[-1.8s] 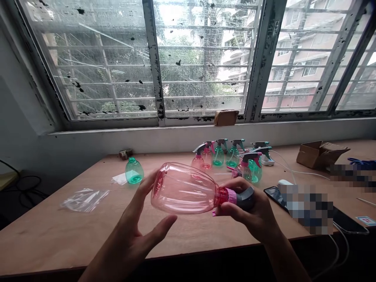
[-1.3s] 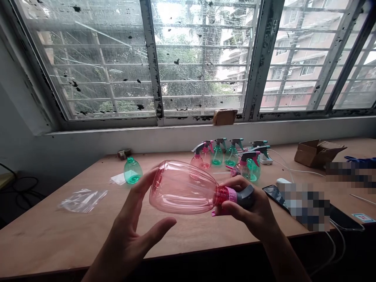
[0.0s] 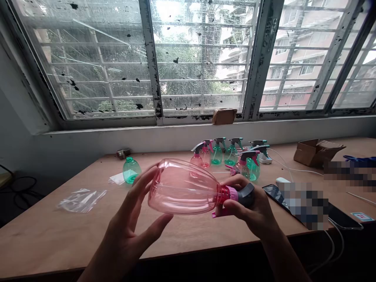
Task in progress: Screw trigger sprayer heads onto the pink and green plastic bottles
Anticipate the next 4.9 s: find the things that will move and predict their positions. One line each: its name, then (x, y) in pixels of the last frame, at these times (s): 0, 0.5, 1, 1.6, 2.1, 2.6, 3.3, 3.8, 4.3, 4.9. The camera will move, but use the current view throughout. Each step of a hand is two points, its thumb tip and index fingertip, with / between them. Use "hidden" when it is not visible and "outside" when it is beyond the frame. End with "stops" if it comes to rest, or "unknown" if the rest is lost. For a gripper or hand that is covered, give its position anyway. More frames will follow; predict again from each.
pink plastic bottle: (184, 187) (188, 186) (186, 189) (184, 183) (184, 185) (184, 195) (176, 210) (173, 207) (177, 210) (183, 197)
grey and pink trigger sprayer head: (243, 195) (245, 191) (242, 191) (236, 190) (237, 190) (235, 191) (229, 215) (227, 198) (235, 215) (243, 207)
left hand: (166, 209)/(154, 170) (173, 209)/(160, 178) (170, 210)/(160, 173) (170, 204)/(158, 182) (160, 205)/(160, 179) (163, 216)/(159, 179) (142, 194)/(167, 177) (172, 228)/(163, 190) (146, 199)/(164, 173) (146, 210)/(155, 169)
right hand: (220, 205)/(221, 192) (223, 199)/(223, 189) (223, 196)/(222, 189) (217, 191)/(218, 190) (216, 190)/(217, 190) (218, 193)/(217, 193) (203, 225)/(205, 208) (206, 203)/(208, 202) (208, 225)/(212, 209) (211, 213)/(213, 199)

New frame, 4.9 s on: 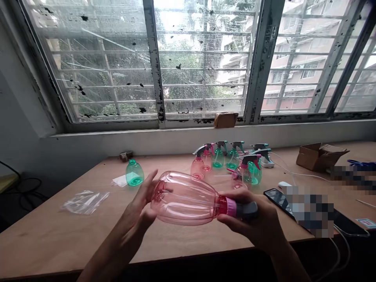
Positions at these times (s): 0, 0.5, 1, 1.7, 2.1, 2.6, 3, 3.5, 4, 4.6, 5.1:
pink plastic bottle: (186, 199) (185, 196) (184, 195) (167, 208) (178, 198) (189, 198) (200, 178) (192, 181) stops
grey and pink trigger sprayer head: hidden hidden hidden hidden hidden (189, 173) (199, 159) stops
green plastic bottle: (135, 173) (135, 173) (135, 173) (135, 173) (135, 173) (135, 173) (135, 173) (139, 175) (143, 178) (165, 219) (170, 216)
grey and pink trigger sprayer head: (234, 174) (234, 174) (234, 174) (234, 174) (234, 174) (234, 174) (234, 174) (219, 196) (223, 205) (304, 177) (256, 185)
left hand: (150, 211)/(158, 172) (164, 221)/(160, 171) (162, 219)/(165, 171) (155, 202)/(155, 185) (183, 218)/(174, 177) (187, 202)/(184, 188) (198, 183)/(196, 175) (146, 160)/(139, 153) (150, 168)/(148, 163) (174, 236)/(178, 192) (186, 235)/(179, 188)
right hand: (213, 216)/(215, 202) (209, 214)/(214, 198) (205, 209)/(214, 199) (199, 199)/(198, 203) (260, 214)/(205, 184) (208, 183)/(205, 174) (205, 184)/(205, 179) (219, 217)/(217, 215) (216, 205)/(229, 206) (296, 189)/(272, 180) (242, 189)/(232, 187)

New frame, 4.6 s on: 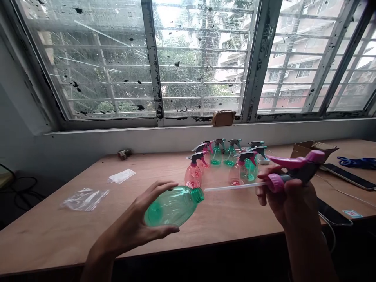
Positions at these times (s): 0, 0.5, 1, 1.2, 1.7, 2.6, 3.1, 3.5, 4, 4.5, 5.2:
green plastic bottle: (174, 206) (179, 203) (184, 202) (186, 204) (191, 210) (200, 197) (193, 198) (196, 196) (196, 199) (198, 195) (200, 195)
grey and pink trigger sprayer head: (297, 170) (254, 178) (241, 192) (241, 191) (251, 197) (260, 186) (252, 199) (254, 192) (259, 201) (260, 193) (258, 197)
left hand: (177, 227)/(180, 187) (189, 226)/(181, 182) (194, 225)/(174, 174) (197, 226)/(184, 182) (204, 235)/(191, 183) (187, 226)/(174, 172) (179, 224)/(167, 174) (185, 222)/(170, 171) (182, 226)/(171, 173) (181, 222)/(167, 171) (166, 214)/(174, 173)
right hand: (290, 180)/(268, 174) (241, 182)/(231, 181) (227, 196)/(217, 194) (230, 197)/(217, 196) (220, 215)/(222, 199) (230, 198)/(226, 188) (220, 212)/(221, 199) (227, 201)/(228, 200) (225, 209)/(225, 195) (233, 202)/(228, 196) (224, 205)/(226, 195)

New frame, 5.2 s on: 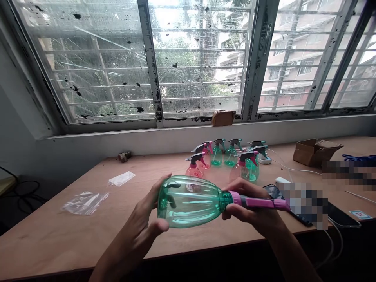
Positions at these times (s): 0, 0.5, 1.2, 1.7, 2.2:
left hand: (160, 220)/(170, 176) (164, 242)/(159, 178) (181, 241)/(168, 174) (175, 227)/(166, 171) (168, 236)/(164, 174)
right hand: (221, 209)/(224, 198) (227, 210)/(224, 202) (221, 203)/(222, 199) (225, 204)/(224, 197) (229, 204)/(226, 197)

